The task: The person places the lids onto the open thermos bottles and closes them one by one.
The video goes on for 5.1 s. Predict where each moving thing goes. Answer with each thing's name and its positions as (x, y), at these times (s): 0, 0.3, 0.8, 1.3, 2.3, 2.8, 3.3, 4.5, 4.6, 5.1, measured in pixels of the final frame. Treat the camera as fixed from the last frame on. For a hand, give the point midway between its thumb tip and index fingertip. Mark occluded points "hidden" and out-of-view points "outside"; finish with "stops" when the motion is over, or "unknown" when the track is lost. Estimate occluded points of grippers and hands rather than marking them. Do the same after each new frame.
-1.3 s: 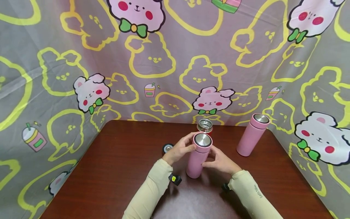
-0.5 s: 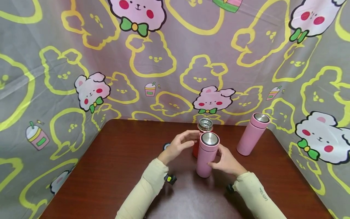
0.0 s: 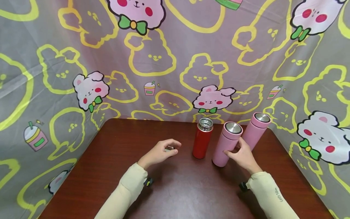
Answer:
pink thermos with lid: (226, 145) (228, 141) (229, 132) stops
red thermos bottle: (202, 139) (202, 139) (202, 139) (202, 139) (195, 139) (196, 136) (192, 139) (182, 156) stops
red thermos lid: (170, 148) (170, 148) (170, 148) (170, 148) (169, 149) (170, 149) (170, 155) (161, 144) (162, 143) (162, 136)
left hand: (180, 149) (173, 152) (166, 151) (164, 152) (168, 149) (171, 150) (172, 156) (164, 145) (164, 144) (163, 138)
right hand: (227, 145) (229, 141) (230, 132) (231, 132) (204, 136) (201, 137) (197, 139) (186, 153) (186, 153) (191, 151)

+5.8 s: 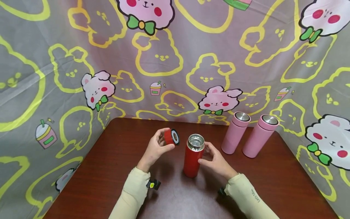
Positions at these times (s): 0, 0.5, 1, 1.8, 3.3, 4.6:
red thermos lid: (171, 137) (174, 136) (175, 136) (181, 134) (197, 137) (197, 140)
left hand: (171, 137) (175, 135) (175, 137) (182, 133) (197, 137) (195, 139)

